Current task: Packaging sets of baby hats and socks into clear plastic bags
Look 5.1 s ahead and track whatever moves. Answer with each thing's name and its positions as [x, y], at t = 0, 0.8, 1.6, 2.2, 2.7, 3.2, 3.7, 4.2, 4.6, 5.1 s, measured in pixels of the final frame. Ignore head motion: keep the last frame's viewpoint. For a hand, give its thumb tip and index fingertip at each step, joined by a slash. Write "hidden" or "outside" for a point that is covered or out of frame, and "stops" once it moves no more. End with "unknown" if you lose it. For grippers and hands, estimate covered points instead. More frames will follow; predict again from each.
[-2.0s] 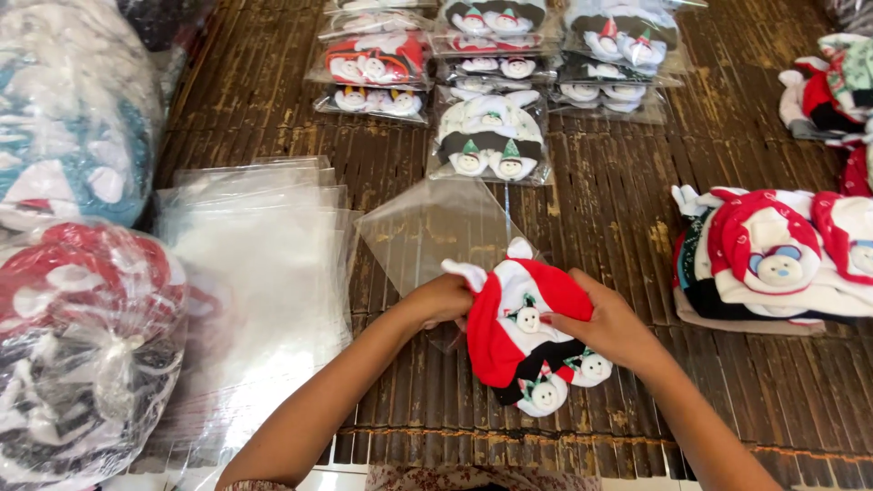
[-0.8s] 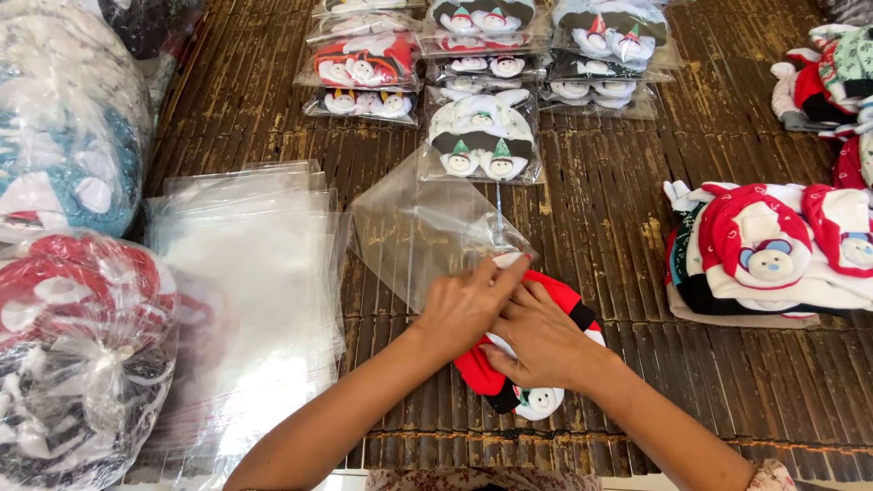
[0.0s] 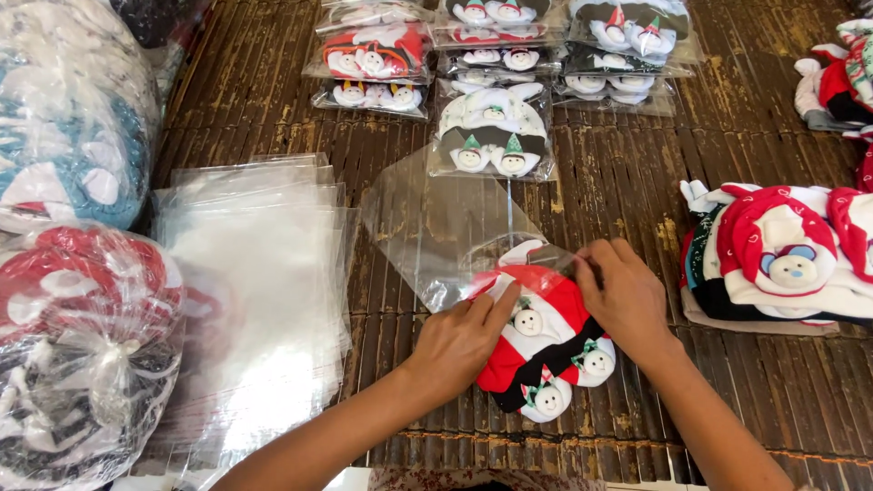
red, white and black baby hat with matching socks: [535, 331] [531, 333] [512, 306] [495, 289] [494, 285] [478, 267] [498, 265] [517, 273] stops
clear plastic bag: [457, 232] [458, 242] [467, 257] [460, 248] [474, 247] [469, 234] [500, 227] [520, 263] [521, 268] [523, 270]
left hand: [477, 317]/[512, 281] [488, 321]/[489, 262] [517, 330]/[538, 290] [511, 305]/[542, 264] [507, 377]/[501, 282] [442, 317]/[450, 291] [438, 311]/[452, 275] [468, 345]/[471, 290] [487, 323]/[491, 275] [497, 330]/[523, 300]
right hand: [579, 267]/[587, 263] [588, 322]/[574, 301] [557, 313]/[562, 284] [569, 321]/[560, 292] [581, 345]/[597, 278] [556, 301]/[542, 274] [568, 309]/[540, 280] [573, 355]/[566, 298] [546, 364]/[575, 339] [526, 353]/[501, 309]

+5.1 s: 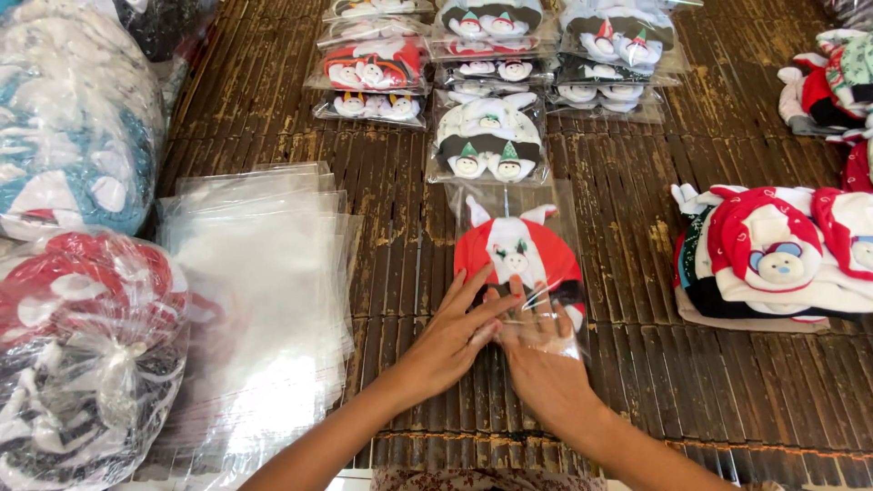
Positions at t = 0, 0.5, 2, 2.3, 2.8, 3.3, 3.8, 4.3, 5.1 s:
red, white and black baby hat with matching socks: [518, 269] [509, 249] [504, 239] [502, 239] [507, 235] [511, 235] [509, 233] [521, 174] [490, 106]
clear plastic bag: [518, 266] [511, 267] [508, 270] [508, 270] [509, 253] [511, 238] [509, 236] [521, 177] [490, 107]
left hand: [493, 325]/[519, 295] [493, 334]/[515, 303] [433, 288]/[435, 287] [434, 291]/[436, 293] [441, 290]/[441, 289] [431, 286]/[440, 290] [456, 259]/[437, 245] [469, 212]/[452, 190] [446, 137]/[418, 122]
right hand: [522, 348]/[498, 305] [486, 303]/[483, 262] [589, 285]/[581, 289] [589, 284]/[584, 292] [599, 276]/[588, 282] [592, 301]/[583, 298] [576, 262]/[583, 242] [573, 220]/[584, 177] [552, 142]/[558, 107]

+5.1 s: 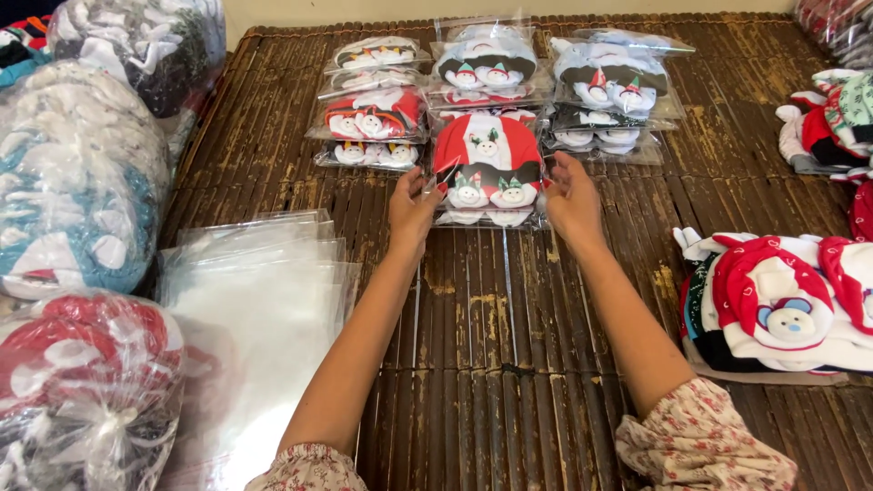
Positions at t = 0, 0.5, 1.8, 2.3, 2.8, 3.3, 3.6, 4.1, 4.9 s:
red and white heart-print baby hat: [808, 306] [808, 306] [524, 353] [511, 338] [500, 331] [493, 333] [499, 330] [497, 328] [499, 335]
red baby sock with blue-eared bear face: [775, 293] [775, 293] [775, 293] [775, 293] [775, 293] [481, 329] [562, 295] [543, 341] [477, 394]
red baby sock with blue-eared bear face: [851, 284] [851, 284] [851, 284] [788, 287] [564, 359] [556, 366] stops
left hand: [445, 187]/[417, 171] [418, 236]/[406, 207] [475, 338]/[469, 304] [461, 330]/[461, 275] [443, 312]/[436, 275] [443, 322]/[433, 286] [482, 373]/[491, 349] [483, 342]/[484, 340] [476, 379]/[484, 366]
right hand: [550, 192]/[554, 158] [688, 345]/[691, 281] [586, 331]/[573, 317] [790, 293]/[796, 274] [568, 340]/[566, 318] [501, 348]/[485, 327] [593, 298]/[574, 296] [539, 356]/[546, 333] [471, 437]/[483, 389]

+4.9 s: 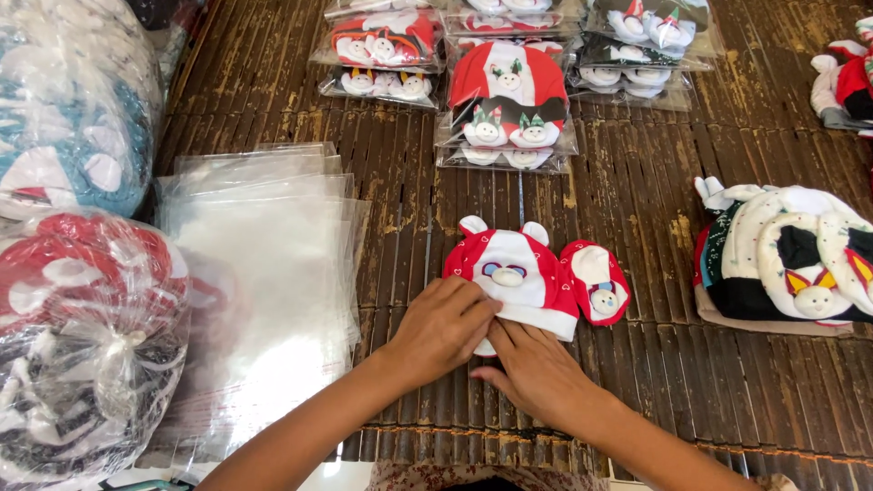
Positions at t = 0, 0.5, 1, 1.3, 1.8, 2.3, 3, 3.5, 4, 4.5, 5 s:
left hand: [487, 318]/[497, 305] [479, 325]/[486, 319] [480, 326]/[506, 299] [492, 313]/[519, 285] [473, 233]/[482, 219] [481, 214]/[479, 206] [497, 242]/[485, 187] [495, 240]/[488, 176] [536, 221]/[531, 204] [549, 207]/[546, 200] [532, 203]/[537, 173]
right hand: [477, 375]/[491, 331] [556, 306]/[553, 304] [536, 233]/[538, 226] [547, 211]/[550, 202] [501, 299]/[501, 254] [496, 308]/[495, 264] [495, 309]/[493, 270] [495, 309]/[493, 270] [497, 308]/[495, 269] [496, 308]/[494, 269] [528, 287]/[513, 265]

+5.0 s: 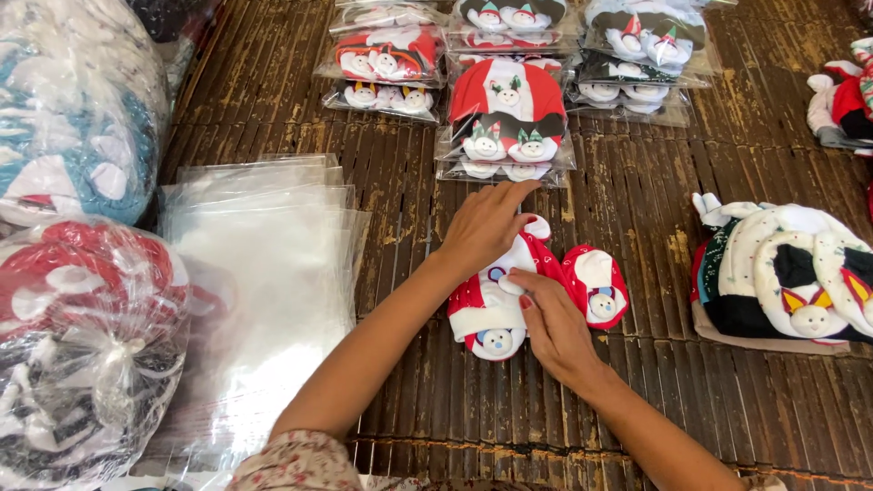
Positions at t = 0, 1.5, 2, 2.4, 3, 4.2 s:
red baby sock with blue-eared bear face: [495, 341] [480, 341] [478, 346] [475, 346] [493, 347] [493, 347]
red baby sock with blue-eared bear face: [596, 286] [596, 286] [596, 286] [596, 286] [586, 288] [511, 347]
left hand: [528, 216]/[533, 187] [465, 271]/[468, 249] [465, 270]/[469, 249] [468, 271]/[467, 245] [461, 265]/[464, 250] [509, 296]/[508, 296]
right hand: [524, 300]/[509, 278] [497, 363]/[490, 338] [495, 364]/[490, 346] [512, 345]/[497, 319] [591, 330]/[597, 290] [526, 377]/[499, 352]

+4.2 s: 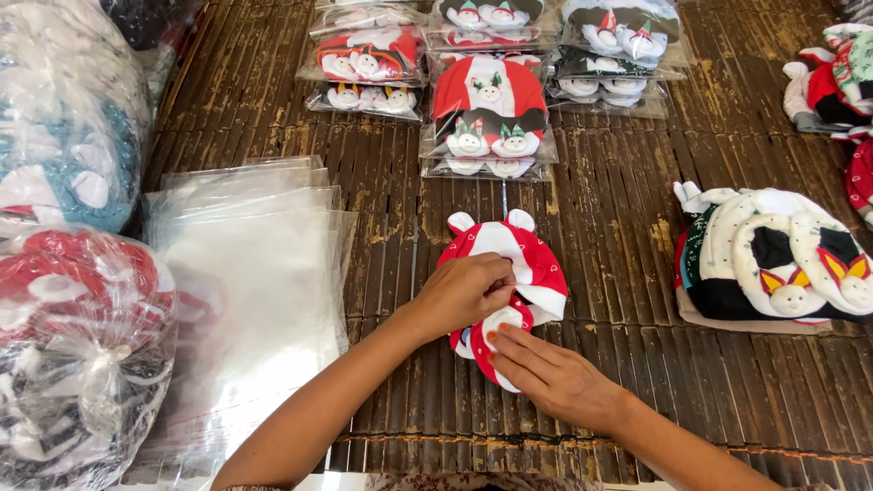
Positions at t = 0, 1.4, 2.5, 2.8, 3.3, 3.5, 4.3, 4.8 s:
red baby sock with blue-eared bear face: [502, 341] [536, 323] [536, 328] [534, 327] [539, 328] [539, 328] [532, 318] [533, 320]
left hand: [500, 291]/[500, 291] [511, 308]/[517, 295] [494, 303]/[505, 297] [496, 308]/[503, 304] [529, 300]/[536, 284] [536, 302]/[546, 280] [498, 309]/[531, 285] [498, 313]/[536, 291]
right hand: [520, 372]/[493, 348] [541, 364]/[522, 315] [549, 311]/[542, 288] [549, 308]/[545, 289] [566, 308]/[566, 305] [565, 310]/[562, 309] [537, 348]/[537, 312] [538, 342]/[534, 318]

